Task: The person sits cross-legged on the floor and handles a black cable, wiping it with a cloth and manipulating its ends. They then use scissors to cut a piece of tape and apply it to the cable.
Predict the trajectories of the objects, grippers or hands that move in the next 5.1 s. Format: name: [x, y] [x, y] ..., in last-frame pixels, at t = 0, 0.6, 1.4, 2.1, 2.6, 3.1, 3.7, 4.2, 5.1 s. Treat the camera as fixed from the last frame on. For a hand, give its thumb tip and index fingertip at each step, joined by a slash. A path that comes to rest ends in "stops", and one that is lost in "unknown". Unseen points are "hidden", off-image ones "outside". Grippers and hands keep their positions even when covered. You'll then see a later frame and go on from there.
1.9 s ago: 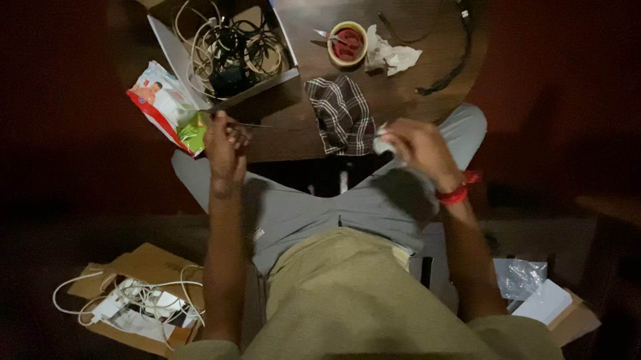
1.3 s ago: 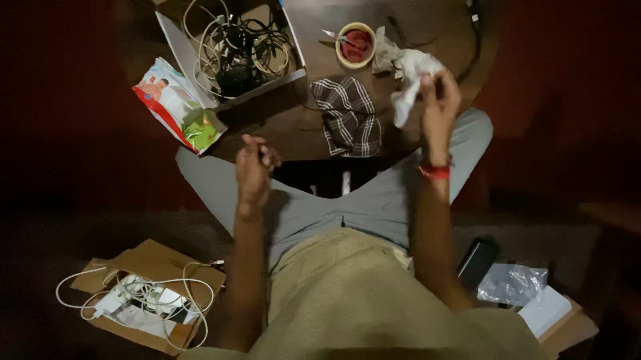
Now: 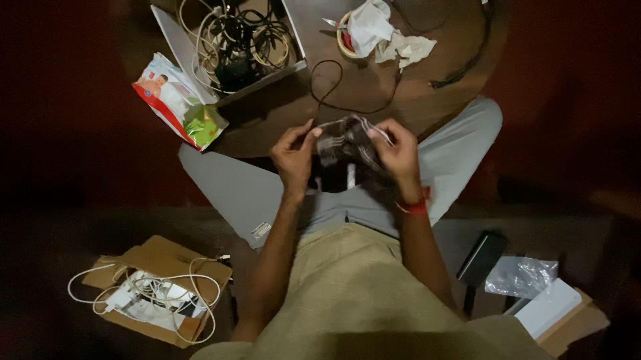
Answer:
thin black cable: [330, 85] [350, 96] [347, 90] [350, 86] [340, 107] [366, 87] [346, 165] [338, 150] [366, 96]
dark plaid cloth: [351, 142] [348, 149] [352, 126] [358, 131] [357, 131] [360, 132] [372, 131] [375, 123] [344, 130]
left hand: [320, 131]/[314, 122] [346, 154]/[348, 142] [343, 151]/[341, 145] [350, 165]/[351, 180] [348, 154]/[346, 168] [350, 165]/[344, 178] [334, 175]/[325, 189] [322, 167]/[321, 158] [350, 157]/[349, 159]
right hand: [375, 132]/[377, 133] [352, 140]/[350, 137] [356, 149]/[351, 147] [376, 119]/[365, 111] [358, 149]/[352, 144] [377, 129]/[371, 125] [381, 124]/[377, 110] [396, 108]/[396, 90] [364, 134]/[358, 133]

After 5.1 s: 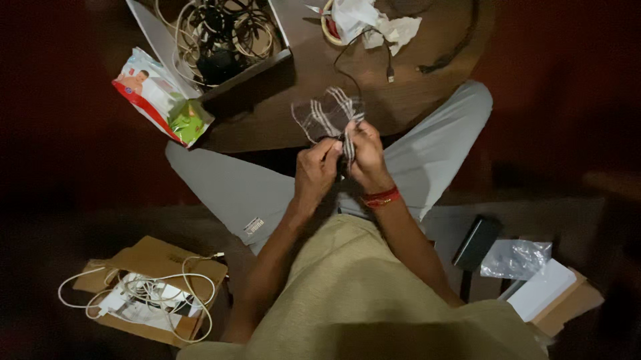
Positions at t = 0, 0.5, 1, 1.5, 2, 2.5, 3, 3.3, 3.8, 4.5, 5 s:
thin black cable: [353, 82] [318, 143] [329, 142] [336, 128] [285, 116] [340, 133] [338, 126] [335, 113] [341, 114] [290, 123] [305, 123]
dark plaid cloth: [330, 118] [360, 104] [339, 115] [347, 111] [359, 103] [360, 112] [351, 117] [339, 118] [347, 116] [364, 83] [327, 79]
left hand: [338, 146]/[338, 148] [278, 168]/[281, 177] [321, 137]/[317, 128] [326, 122]/[327, 146] [257, 123]/[249, 123] [341, 135]/[337, 140] [325, 128]/[321, 117] [330, 108]/[328, 102] [340, 116]/[340, 110] [277, 110]/[281, 101] [255, 114]/[261, 114]
right hand: [353, 122]/[346, 121] [380, 95]/[371, 89] [360, 95]/[352, 94] [363, 101]/[356, 100] [376, 89]/[368, 88] [375, 90]/[367, 88] [354, 108]/[348, 100] [351, 114]/[342, 117] [350, 113]/[349, 117] [365, 74]/[372, 65] [349, 125]/[350, 119]

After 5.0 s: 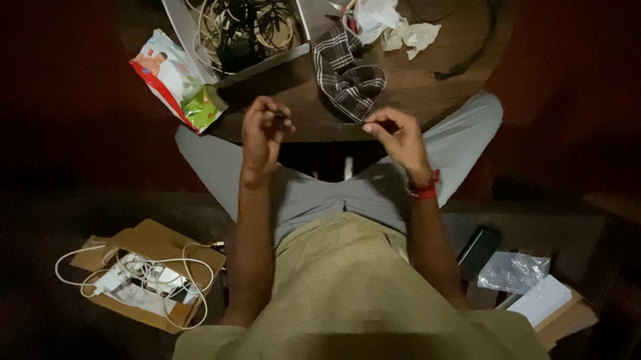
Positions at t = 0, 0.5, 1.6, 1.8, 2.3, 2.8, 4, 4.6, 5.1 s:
thin black cable: [320, 121] [362, 164] [364, 93] [366, 97] [353, 112] [328, 104] [357, 121] [350, 129] [351, 130]
left hand: [272, 109]/[278, 109] [334, 144]/[348, 152] [281, 99]/[299, 102] [294, 97]/[312, 96] [344, 112]/[360, 125] [291, 84]/[296, 91] [340, 103]/[346, 120] [346, 109]/[347, 124] [339, 106]/[342, 121]
right hand: [363, 126]/[365, 120] [381, 106]/[384, 101] [432, 99]/[441, 96] [432, 102]/[432, 99] [365, 109]/[371, 101] [423, 99]/[429, 96] [369, 106]/[362, 103] [355, 133]/[356, 126] [366, 122]/[360, 118]

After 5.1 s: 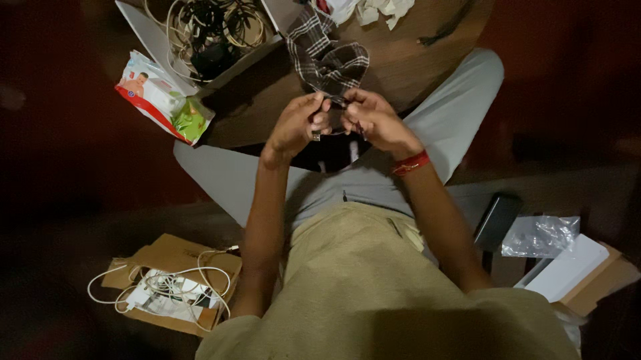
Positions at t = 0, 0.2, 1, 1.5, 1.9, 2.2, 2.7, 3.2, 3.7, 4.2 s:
thin black cable: [335, 117] [335, 117] [299, 112] [306, 105] [304, 108] [304, 110] [303, 97] [278, 93] [312, 86] [294, 85]
white wet wipe: [343, 8] [343, 8] outside [387, 41] stops
roll of masking tape: [319, 2] [319, 2] [319, 2] [319, 2] [319, 2] [319, 2] [319, 2] [328, 21] [340, 101] [331, 101]
red-handled scissors: [322, 5] [322, 5] [322, 5] outside outside [304, 5] outside outside stops
left hand: [319, 95]/[325, 109] [318, 102]/[327, 114] [291, 101]/[302, 105] [298, 94]/[310, 99] [295, 100]/[308, 105] [298, 101]/[310, 104] [293, 100]/[307, 102] [286, 88]/[288, 87] [323, 91]/[322, 85] [300, 84]/[296, 83]
right hand: [350, 106]/[343, 103] [348, 99]/[342, 102] outside [330, 16]/[329, 5] [313, 7]/outside [304, 11]/outside outside [356, 4]/outside [335, 80]/[330, 69] [327, 89]/[323, 81]

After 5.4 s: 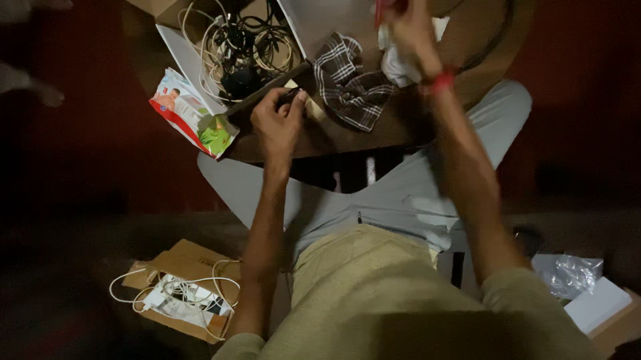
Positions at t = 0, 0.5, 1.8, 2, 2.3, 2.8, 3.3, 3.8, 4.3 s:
thin black cable: [289, 97] [303, 104] [301, 115] [297, 116] [291, 118] [298, 123] [300, 136] [319, 134] [333, 140]
roll of masking tape: [306, 101] [329, 94] [324, 103] [326, 104] [321, 93] [306, 98] stops
red-handled scissors: hidden [325, 141] [323, 134] [320, 134] [316, 132] [340, 129] [389, 81] [375, 83] [375, 83]
short strip of masking tape: hidden hidden hidden hidden [302, 102] [305, 120] [308, 132] [332, 132] [341, 143]
left hand: [301, 91]/[293, 91] [305, 86]/[299, 88] [297, 96]/[295, 98] [293, 99]/[292, 101] [287, 101]/[286, 102] [291, 113]/[291, 113] [295, 123]/[300, 123] [321, 126]/[326, 123] [335, 132]/[339, 134]

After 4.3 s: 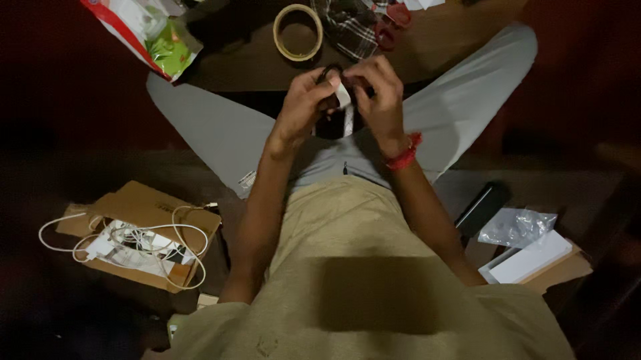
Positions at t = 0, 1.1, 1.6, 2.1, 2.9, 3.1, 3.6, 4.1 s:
thin black cable: [333, 90] [362, 115] [349, 107] [353, 113] [352, 114] [351, 111] [346, 109] [344, 111]
short strip of masking tape: [342, 94] [388, 69] [386, 83] [363, 94] [359, 87] [361, 88] [350, 81] [349, 83]
left hand: [336, 80]/[339, 84] [357, 89]/[362, 108] [350, 82]/[348, 85] [354, 89]/[354, 90] [344, 90]/[344, 91] [347, 91]/[347, 92] [338, 88]/[336, 92] [340, 90]/[336, 92]
right hand: [357, 83]/[353, 73] [377, 93]/[394, 68] [378, 89]/[387, 79] [366, 100]/[370, 88] [358, 94]/[378, 71] [360, 87]/[363, 85] [359, 82]/[377, 64] [348, 96]/[353, 80]

